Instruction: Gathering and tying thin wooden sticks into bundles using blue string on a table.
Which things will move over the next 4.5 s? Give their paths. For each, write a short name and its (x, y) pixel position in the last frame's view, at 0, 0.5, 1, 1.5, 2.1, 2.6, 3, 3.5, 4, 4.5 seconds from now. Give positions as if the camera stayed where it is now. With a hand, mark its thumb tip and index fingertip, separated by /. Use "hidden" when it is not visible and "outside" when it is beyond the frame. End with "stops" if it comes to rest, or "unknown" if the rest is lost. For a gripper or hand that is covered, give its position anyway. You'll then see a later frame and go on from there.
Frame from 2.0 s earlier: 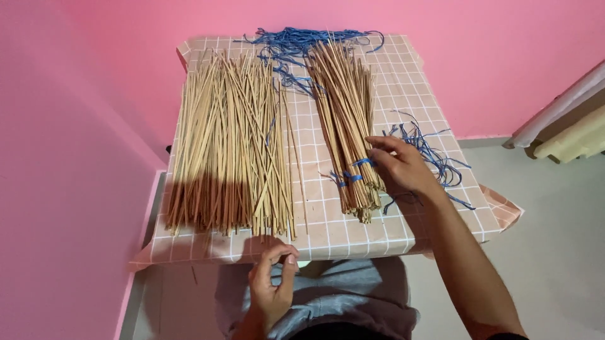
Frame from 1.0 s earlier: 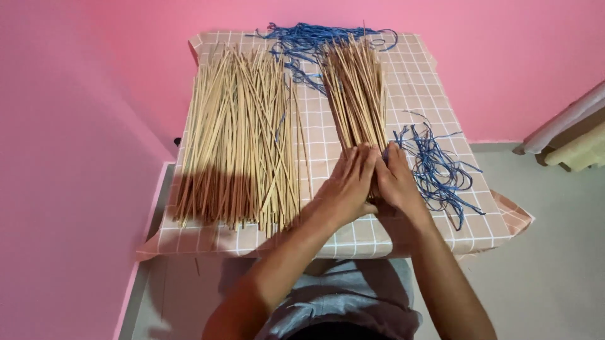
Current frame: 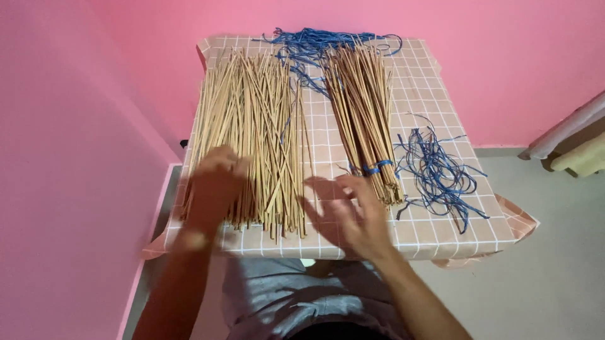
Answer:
bunch of thin wooden sticks: hidden hidden (242, 126) (244, 128) (235, 108) (314, 95) (341, 87) (358, 98) (350, 100) (320, 101)
left hand: (254, 160)/(234, 170) (266, 162)/(243, 142) (262, 149)/(243, 131) (268, 159)/(250, 149) (250, 136)/(242, 146) (330, 134)/(322, 136) (376, 169)/(362, 164) (366, 178)/(357, 167) (347, 200)/(338, 183) (332, 181)/(329, 181)
right hand: (334, 201)/(335, 184) (312, 201)/(314, 197) (318, 200)/(319, 198) (319, 199)/(319, 198) (320, 199)/(319, 199) (335, 156)/(361, 84) (311, 138)/(331, 143) (321, 147)/(334, 169) (331, 98)/(342, 135) (331, 171)/(331, 167)

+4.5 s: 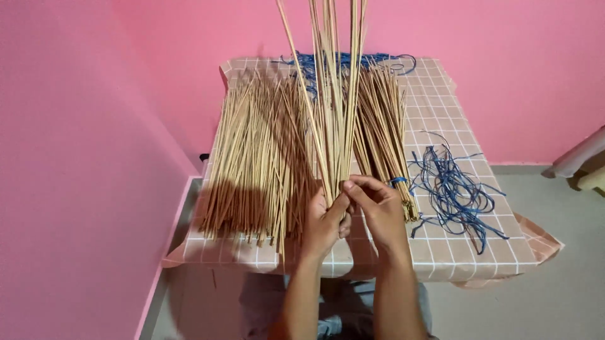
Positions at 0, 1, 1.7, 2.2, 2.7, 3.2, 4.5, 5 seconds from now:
bunch of thin wooden sticks: (334, 118) (313, 135) (314, 134) (322, 139) (320, 137) (310, 138) stops
left hand: (345, 194)/(342, 194) (334, 197)/(332, 197) (333, 204)/(336, 206) (338, 202)/(340, 201) (341, 202)/(333, 206) (331, 205)/(329, 197) (337, 203)/(335, 208) (329, 198)/(333, 199)
right hand: (344, 184)/(344, 180) (358, 184)/(351, 182) (377, 179)/(370, 181) (344, 186)/(340, 191) (366, 179)/(353, 186) (365, 178)/(353, 187) (344, 183)/(344, 184) (365, 174)/(355, 182)

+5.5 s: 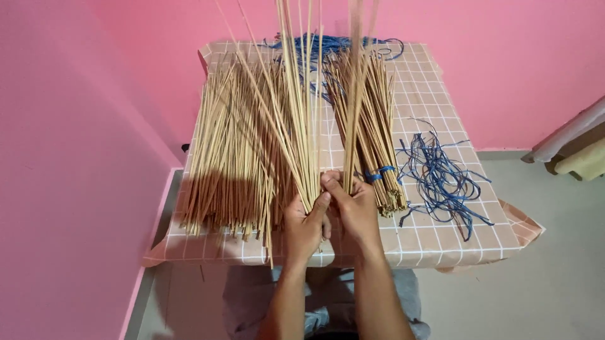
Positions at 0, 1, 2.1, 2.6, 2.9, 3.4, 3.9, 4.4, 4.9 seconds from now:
bunch of thin wooden sticks: (302, 127) (303, 128) (311, 130) (309, 127) (301, 124) (336, 125) (363, 118) (359, 114) (396, 110)
right hand: (323, 176)/(325, 177) (325, 173)/(324, 185) (327, 179)/(324, 192) (333, 176)/(327, 180) (355, 166)/(349, 169) (325, 176)/(326, 185) (343, 165)/(331, 182) (337, 170)/(331, 180) (365, 166)/(347, 175)

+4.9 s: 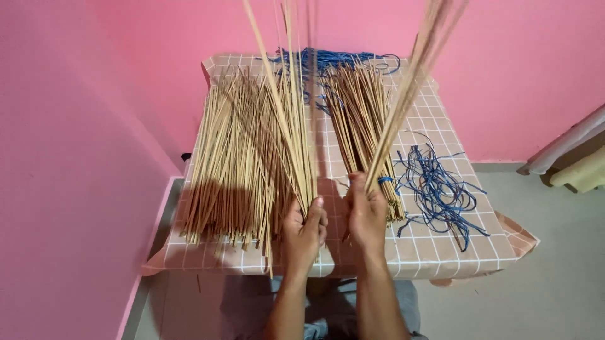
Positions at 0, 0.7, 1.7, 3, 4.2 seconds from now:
bunch of thin wooden sticks: (393, 123) (356, 123) (350, 123) (354, 117) (376, 112)
left hand: (316, 202)/(318, 199) (318, 200)/(322, 197) (316, 201)/(320, 202) (301, 178)/(306, 185) (302, 187)/(307, 188)
right hand: (363, 176)/(346, 186) (331, 181)/(324, 189) (332, 184)/(325, 194) (343, 167)/(337, 171) (351, 173)/(343, 184)

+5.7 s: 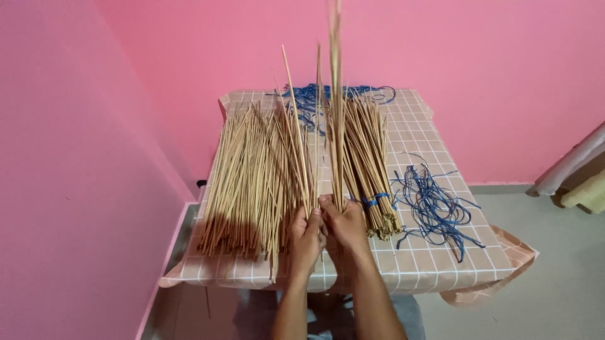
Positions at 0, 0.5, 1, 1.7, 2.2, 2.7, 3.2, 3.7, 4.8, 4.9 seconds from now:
bunch of thin wooden sticks: (337, 132) (380, 132) (341, 131) (373, 132) (338, 137) (371, 133) (334, 140) (372, 128) (369, 118) (368, 113)
left hand: (314, 212)/(320, 217) (296, 206)/(305, 205) (319, 213)/(316, 212) (302, 208)/(307, 207) (321, 213)/(322, 210) (296, 205)/(307, 203) (316, 212)/(321, 210) (298, 210)/(304, 212) (290, 207)/(295, 207) (290, 206)/(281, 201)
right hand: (325, 202)/(323, 206) (350, 182)/(342, 189) (323, 198)/(321, 202) (347, 189)/(341, 198) (318, 196)/(318, 197) (350, 183)/(342, 196) (318, 199)/(318, 203) (346, 188)/(338, 195) (346, 179)/(340, 189) (337, 168)/(337, 184)

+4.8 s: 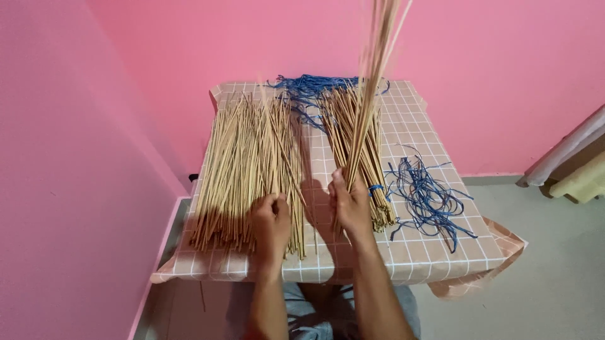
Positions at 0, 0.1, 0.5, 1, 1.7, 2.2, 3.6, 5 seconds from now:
bunch of thin wooden sticks: (365, 109) (364, 104) (336, 110) (343, 112) (305, 111) (246, 157) (237, 161) (270, 168)
piece of blue string: hidden hidden hidden hidden hidden hidden (407, 157) (356, 109)
left hand: (285, 201)/(290, 200) (284, 199)/(275, 195) (343, 189)/(307, 160) (367, 153)/(359, 153) (337, 137)/(284, 128) (325, 176)/(334, 172) (310, 169)/(305, 169) (346, 181)/(339, 125)
right hand: (341, 172)/(335, 182) (332, 160)/(332, 176) (318, 179)/(326, 205) (325, 197)/(322, 207) (327, 200)/(327, 209) (346, 180)/(354, 182) (408, 159)/(402, 151) (364, 106)/(359, 97)

